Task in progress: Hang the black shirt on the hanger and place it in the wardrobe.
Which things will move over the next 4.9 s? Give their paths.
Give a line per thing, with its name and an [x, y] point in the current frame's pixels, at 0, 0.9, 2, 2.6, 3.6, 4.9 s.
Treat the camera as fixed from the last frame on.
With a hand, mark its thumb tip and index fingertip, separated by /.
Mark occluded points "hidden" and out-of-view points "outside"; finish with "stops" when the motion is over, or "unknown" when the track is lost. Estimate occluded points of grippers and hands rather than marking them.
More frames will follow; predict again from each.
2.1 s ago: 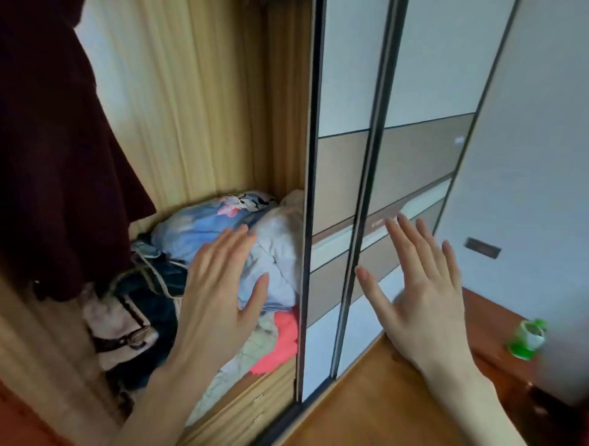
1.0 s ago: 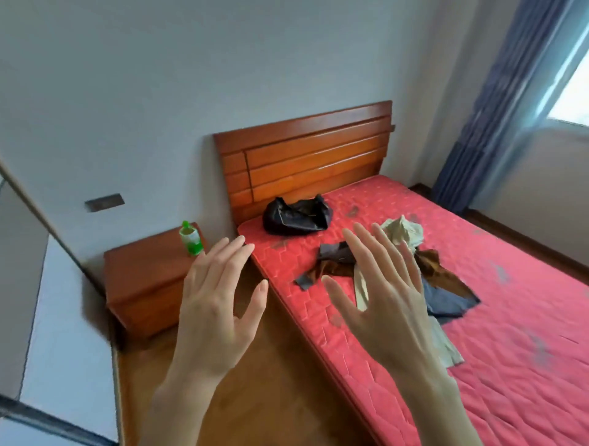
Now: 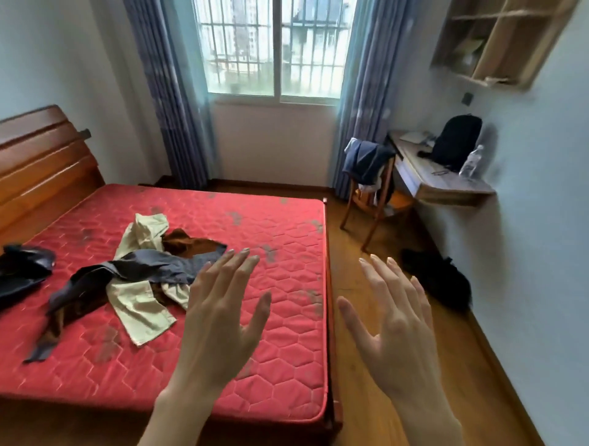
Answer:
black collared jacket: [366, 161] [366, 161] [366, 161] [366, 161] [366, 161] [371, 145]
left hand: [268, 293]/[256, 259] [431, 215]/[421, 197] [468, 151]/[456, 144] [413, 134]/[406, 128] [360, 158]/[358, 154] [356, 146]/[357, 146]
right hand: [340, 299]/[362, 260] [487, 215]/[489, 200] [494, 150]/[485, 148] [431, 133]/[429, 127] [376, 155]/[376, 151] [357, 153]/[363, 156]

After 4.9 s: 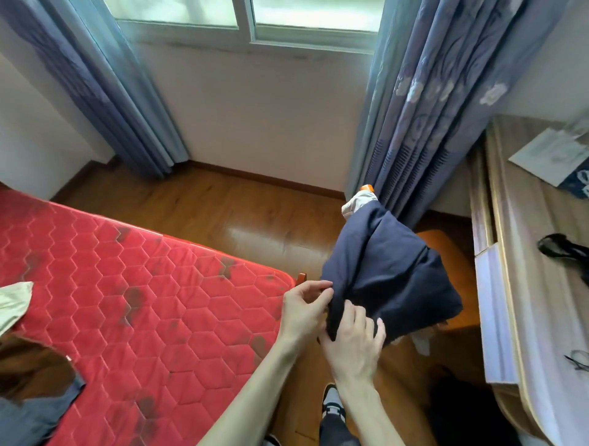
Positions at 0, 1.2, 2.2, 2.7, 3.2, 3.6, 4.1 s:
black collared jacket: [388, 271] [529, 320] [476, 427] outside hidden hidden hidden
left hand: [327, 292]/[330, 286] [463, 246]/[476, 229] [306, 253]/[333, 177] unknown
right hand: [323, 321]/[347, 311] outside unknown

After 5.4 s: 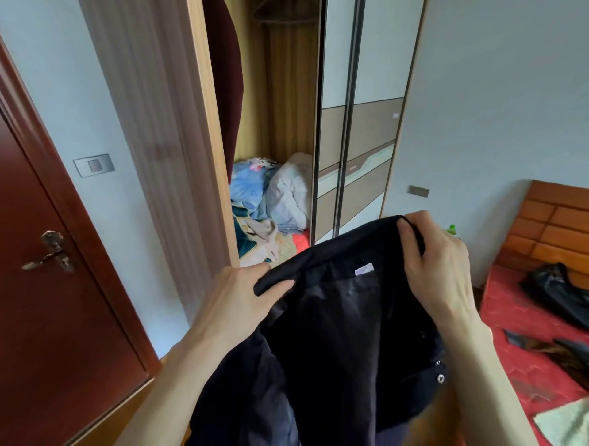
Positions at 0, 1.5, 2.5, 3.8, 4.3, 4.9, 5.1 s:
black collared jacket: [331, 345] [329, 183] [281, 113] [250, 74] [253, 73] [261, 97] [262, 108]
blue wire hanger: hidden [261, 0] [261, 0] outside outside [292, 49] [307, 58]
left hand: [293, 281]/[271, 289] [290, 143]/[284, 162] [262, 86]/[257, 102] [240, 12]/[239, 30] [240, 17]/[237, 34] [249, 34]/[247, 50] [248, 41]/[244, 58]
right hand: [405, 226]/[404, 230] [346, 143]/[352, 155] [295, 103]/[296, 111] outside outside [276, 27]/[273, 38] [289, 36]/[284, 50]

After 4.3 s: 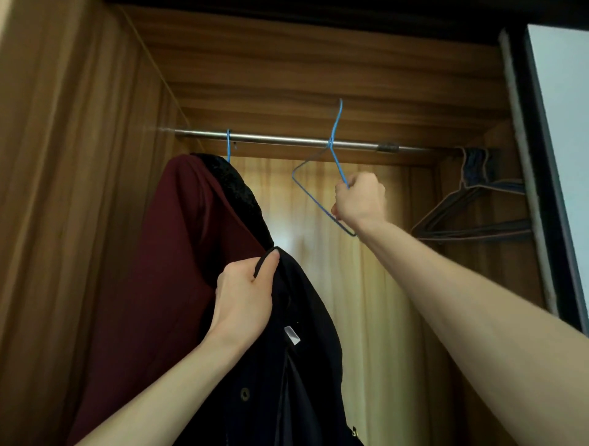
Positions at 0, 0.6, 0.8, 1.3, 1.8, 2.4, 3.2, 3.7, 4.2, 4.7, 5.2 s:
black collared jacket: [281, 372] outside outside outside hidden hidden hidden hidden hidden hidden hidden
blue wire hanger: [331, 175] [402, 324] [449, 389] hidden hidden hidden hidden hidden hidden hidden hidden
left hand: [276, 250]/[251, 285] [288, 280]/[261, 319] [278, 297]/[245, 339] [245, 330]/[199, 388] outside unknown
right hand: [341, 184]/[339, 192] [378, 260]/[378, 280] [402, 283]/[387, 317] outside outside unknown

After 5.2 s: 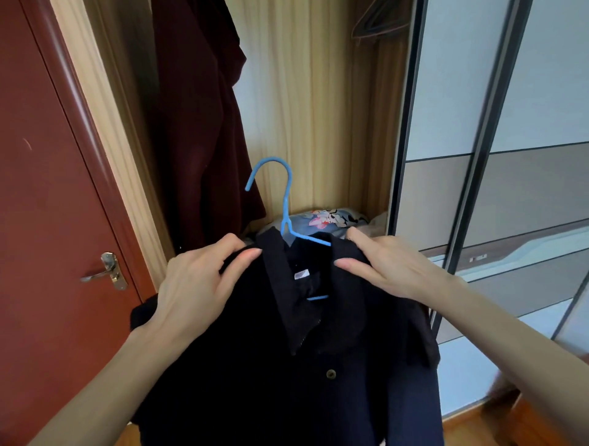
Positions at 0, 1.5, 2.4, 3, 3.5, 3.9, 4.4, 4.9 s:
black collared jacket: [290, 359] [298, 364] [308, 348] [357, 258] [380, 175] [369, 109] [332, 76] [301, 55]
blue wire hanger: [290, 239] [315, 246] [315, 235] [349, 157] [366, 77] outside outside outside
left hand: [255, 249]/[245, 258] [286, 248]/[276, 265] [292, 228]/[276, 251] [332, 160]/[319, 181] [351, 78]/[338, 91] [333, 11]/[317, 32] [294, 6]/outside outside
right hand: [337, 264]/[355, 253] [322, 261]/[340, 249] [352, 253]/[368, 244] [397, 172]/[377, 165] [404, 92]/[404, 103] [385, 6]/[391, 23] outside outside

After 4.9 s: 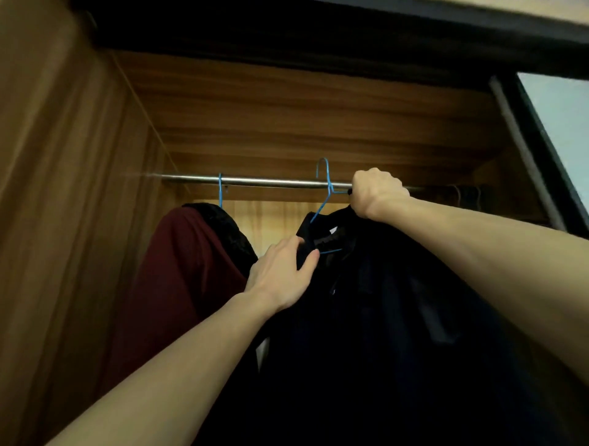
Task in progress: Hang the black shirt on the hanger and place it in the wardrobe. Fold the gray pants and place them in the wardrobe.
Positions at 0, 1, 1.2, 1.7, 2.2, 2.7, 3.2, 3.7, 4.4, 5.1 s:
black collared jacket: [368, 336] [358, 344] [366, 352] [366, 408] [366, 408] [366, 408] [366, 408] hidden hidden hidden
blue wire hanger: [329, 196] [324, 217] [326, 221] [326, 221] [326, 221] [326, 221] hidden hidden hidden hidden
left hand: [316, 248]/[304, 240] [307, 261]/[299, 259] [309, 274]/[302, 272] [316, 317]/[303, 293] outside unknown
right hand: [360, 197]/[361, 193] [338, 224]/[346, 219] [340, 223]/[348, 223] [362, 288]/[372, 253] outside unknown

